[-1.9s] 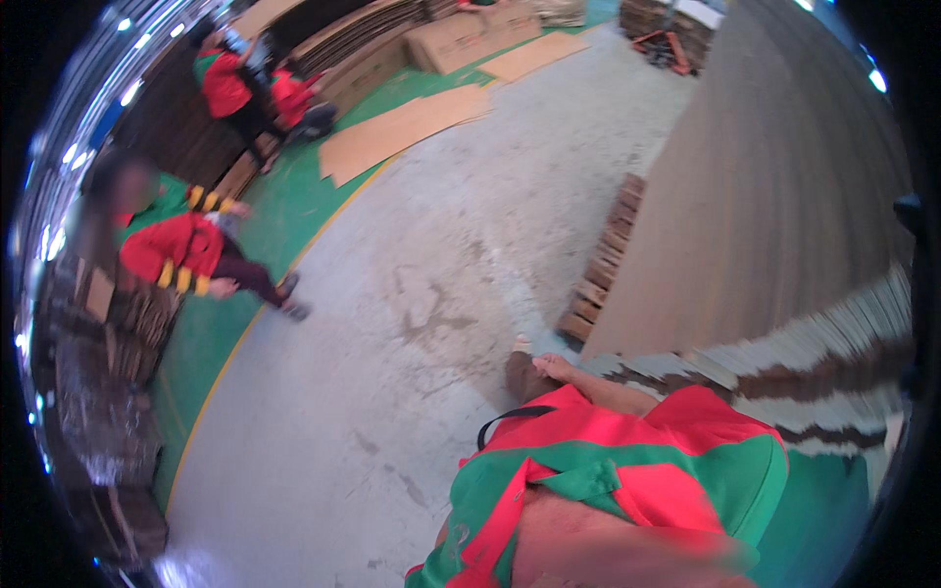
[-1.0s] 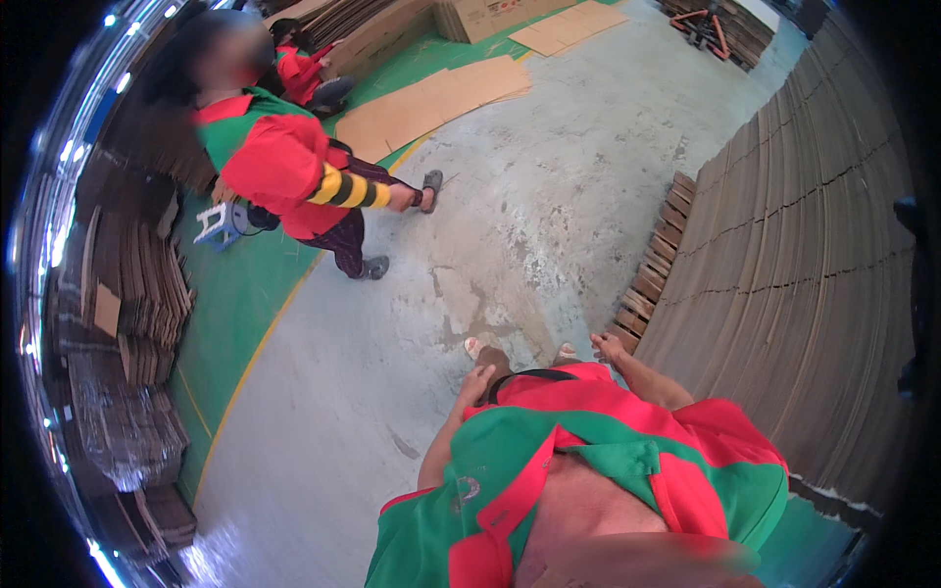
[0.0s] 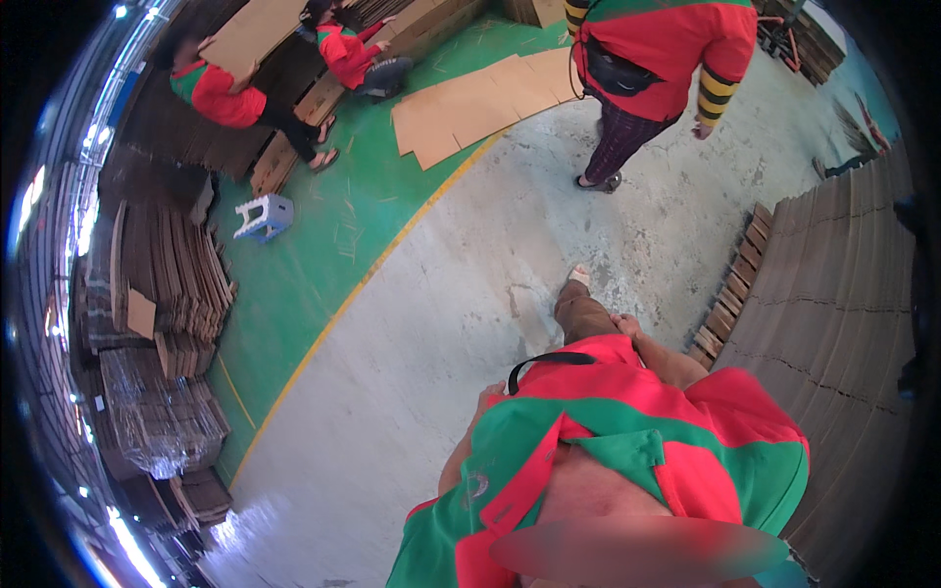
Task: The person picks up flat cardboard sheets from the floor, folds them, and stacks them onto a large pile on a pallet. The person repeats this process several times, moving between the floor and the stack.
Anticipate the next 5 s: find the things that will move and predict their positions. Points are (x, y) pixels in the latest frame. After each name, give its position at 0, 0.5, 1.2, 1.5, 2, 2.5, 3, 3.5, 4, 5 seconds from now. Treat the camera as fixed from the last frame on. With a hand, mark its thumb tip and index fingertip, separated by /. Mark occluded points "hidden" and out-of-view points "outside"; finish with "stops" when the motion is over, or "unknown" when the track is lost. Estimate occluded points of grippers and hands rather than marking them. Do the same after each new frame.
bundle of flat cardboard sheets: (485, 103) (485, 103) (485, 103) (485, 103) (485, 103) (485, 103) (485, 103) (519, 115) (520, 109) (512, 123)
left hand: (514, 386)/(508, 387) (508, 275)/(505, 283) (487, 154)/(483, 165) (504, 127)/(499, 139) (536, 95)/(535, 109) (556, 78)/(549, 93) (584, 81)/(569, 89) (583, 75)/(566, 80) (581, 77)/(566, 84) (587, 88)/(574, 96)
right hand: (609, 314)/(613, 318) (606, 229)/(606, 236) (618, 205)/(616, 218) (620, 174)/(621, 190) (649, 75)/(653, 88) (615, 53)/(621, 60) (560, 63)/(561, 60) (564, 72)/(559, 63) (571, 69)/(574, 71) (580, 79)/(572, 78)

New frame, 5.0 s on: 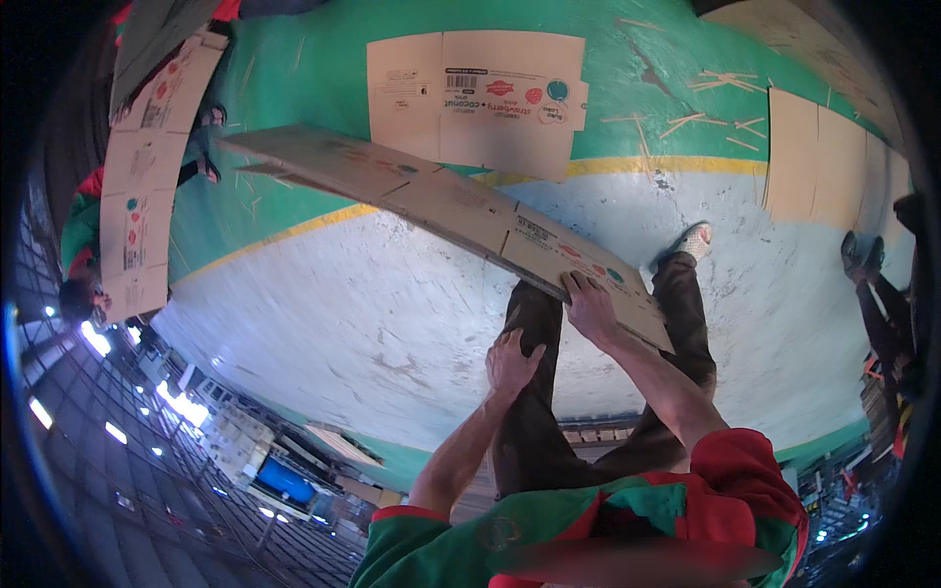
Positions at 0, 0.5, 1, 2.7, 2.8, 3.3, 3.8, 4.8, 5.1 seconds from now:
bundle of flat cardboard sheets: (448, 213) (434, 222) (456, 226) (336, 216) (335, 220) (408, 221) (453, 234) (464, 235) (468, 222)
long printed cardboard sheet: hidden (424, 136) (424, 136) (447, 223) (448, 224) (461, 211) (499, 199) (504, 159) (510, 123)
left hand: (541, 348)/(519, 329) (534, 325)/(520, 310) (507, 268)/(503, 269) (493, 290)/(491, 285) (496, 290)/(491, 286) (511, 266)/(507, 268) (505, 279)/(501, 275) (511, 285)/(506, 278) (517, 273)/(511, 264)
right hand: (571, 299)/(568, 279) (562, 320)/(560, 291) (598, 280)/(614, 254) (646, 349)/(637, 351) (646, 348)/(643, 349) (587, 317)/(595, 279) (558, 250)/(558, 226) (614, 142)/(625, 98) (585, 230)/(606, 204)

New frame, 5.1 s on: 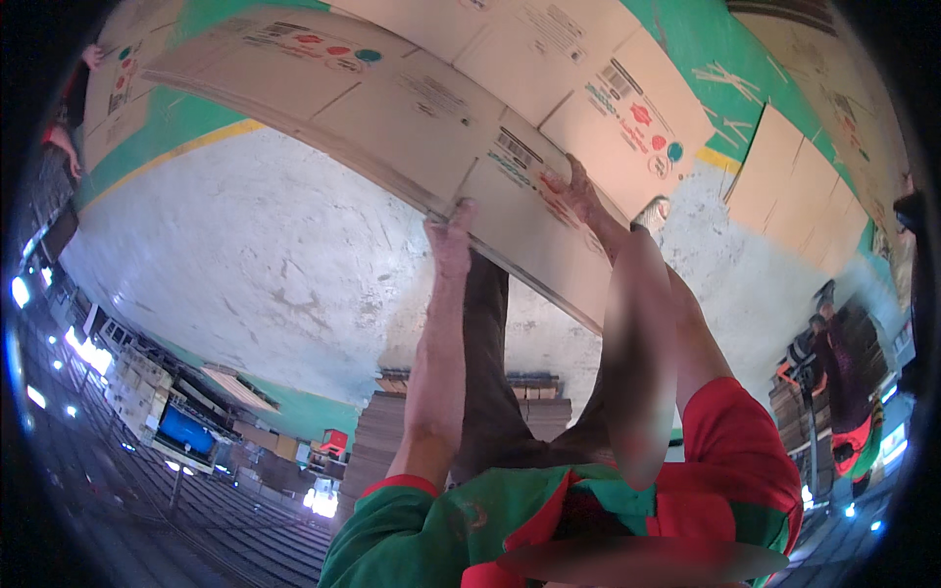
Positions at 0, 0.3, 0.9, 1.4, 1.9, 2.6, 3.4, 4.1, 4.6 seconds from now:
bundle of flat cardboard sheets: (412, 140) (421, 146) (424, 157) (376, 166) (320, 107) (417, 151) (476, 182) (483, 237) (497, 239)
long printed cardboard sheet: (493, 44) (493, 44) (514, 48) (495, 84) (457, 112) (456, 146) hidden hidden hidden
left hand: (472, 204)/(464, 193) (463, 209)/(452, 200) (473, 222)/(452, 216) (463, 209)/(458, 207) (478, 178)/(458, 174) (437, 168)/(420, 167) (451, 251)/(434, 229) (413, 322)/(402, 309) (445, 304)/(435, 296)
right hand: (546, 173)/(571, 152) (624, 172)/(641, 185) (621, 176)/(616, 185) (631, 272)/(619, 268) (597, 308)/(599, 317) (564, 374)/(557, 369) (451, 416)/(453, 394) (593, 204)/(575, 185) (642, 215)/(659, 184)

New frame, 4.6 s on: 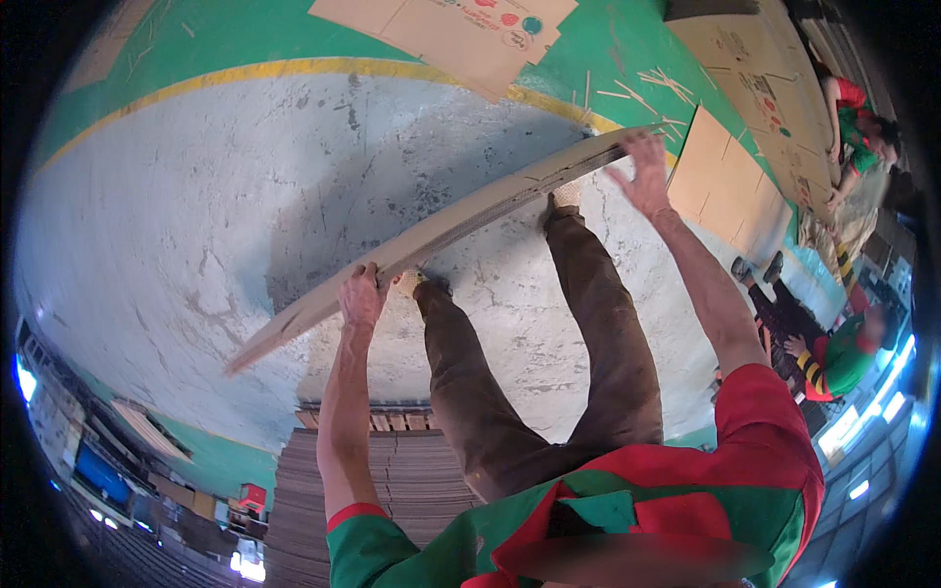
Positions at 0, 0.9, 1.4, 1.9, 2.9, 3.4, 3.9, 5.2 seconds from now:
bundle of flat cardboard sheets: (441, 228) (467, 255) (473, 270) (471, 264) (459, 268) stops
creased printed cardboard sheet: (456, 29) (456, 29) (487, 77) (471, 73) (320, 189) (305, 222) (301, 226) (371, 314)
left hand: (387, 285)/(377, 275) (423, 303)/(416, 283) (447, 318)/(429, 301) (443, 318)/(429, 299) (229, 289)/(225, 279) (198, 404)/(199, 395) (195, 437)/(193, 426) (263, 450)/(243, 460)
right hand: (606, 167)/(621, 138) (562, 98)/(572, 98) (539, 43)/(536, 44) (516, 23)/(511, 26) (331, 352)/(316, 317) (477, 298)/(476, 275) (471, 271)/(467, 241) (440, 302)/(439, 296)

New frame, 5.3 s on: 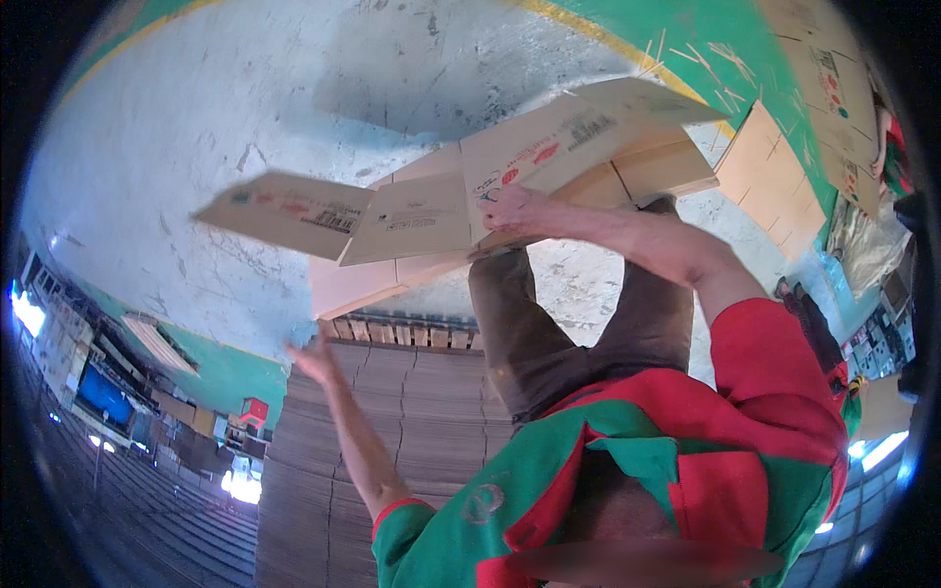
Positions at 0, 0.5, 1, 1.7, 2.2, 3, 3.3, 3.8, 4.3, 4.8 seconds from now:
bundle of flat cardboard sheets: (573, 198) (573, 198) (573, 198) (573, 198) (573, 198) (519, 213) (516, 171) (521, 135) (531, 128) (519, 175)
creased printed cardboard sheet: (463, 191) (469, 167) (448, 176) (463, 173) (463, 171) (467, 171) (467, 175) (464, 150) (458, 147) (454, 160)
left hand: (320, 327)/(285, 336) (368, 224)/(356, 219) (275, 206)/(265, 219) (466, 258)/(451, 230) (437, 281)/(445, 221) (401, 291)/(387, 241) (403, 282)/(392, 239) (375, 246)/(370, 224) (430, 216)/(411, 180) (455, 241)/(441, 204)
right hand: (500, 224)/(501, 219) (498, 188)/(497, 183) (587, 48)/(583, 40) (608, 189)/(606, 163) (674, 177)/(689, 158) (699, 143)/(706, 142) (709, 142)/(714, 142) (719, 101)/(716, 97) (706, 104)/(698, 105) (686, 104)/(688, 101)

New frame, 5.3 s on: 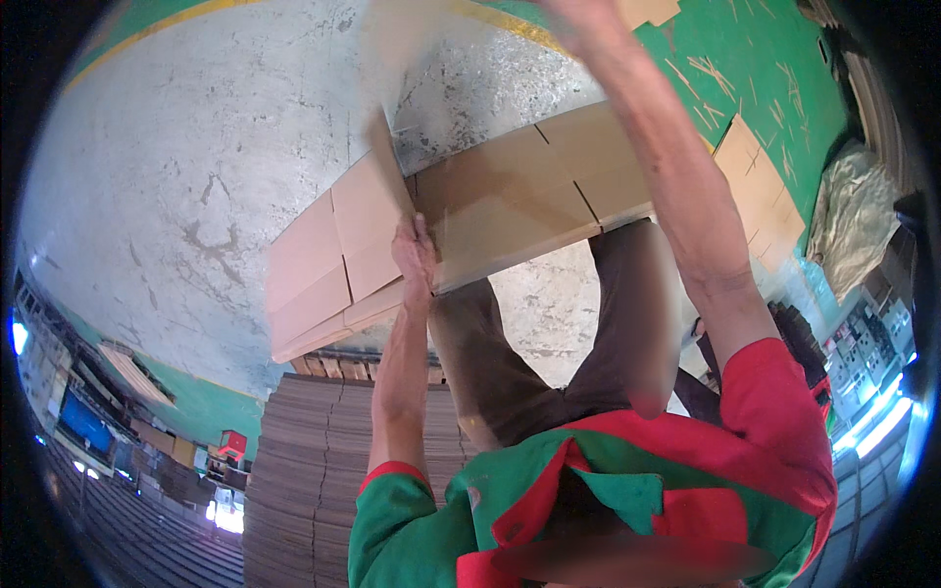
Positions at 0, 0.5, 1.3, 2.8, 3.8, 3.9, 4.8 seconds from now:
bundle of flat cardboard sheets: (485, 213) (485, 213) (474, 204) (494, 209) outside outside hidden
creased printed cardboard sheet: (394, 184) (353, 169) (390, 100) outside stops
left hand: (428, 218)/(409, 211) (420, 184)/(410, 180) (503, 283)/(477, 243) (420, 255)/(423, 236) (317, 334)/(347, 293) (326, 314)/(371, 270) (155, 246)/(154, 184)
right hand: outside (585, 154)/(599, 142) (477, 76)/(476, 69) (682, 133)/(665, 127) unknown

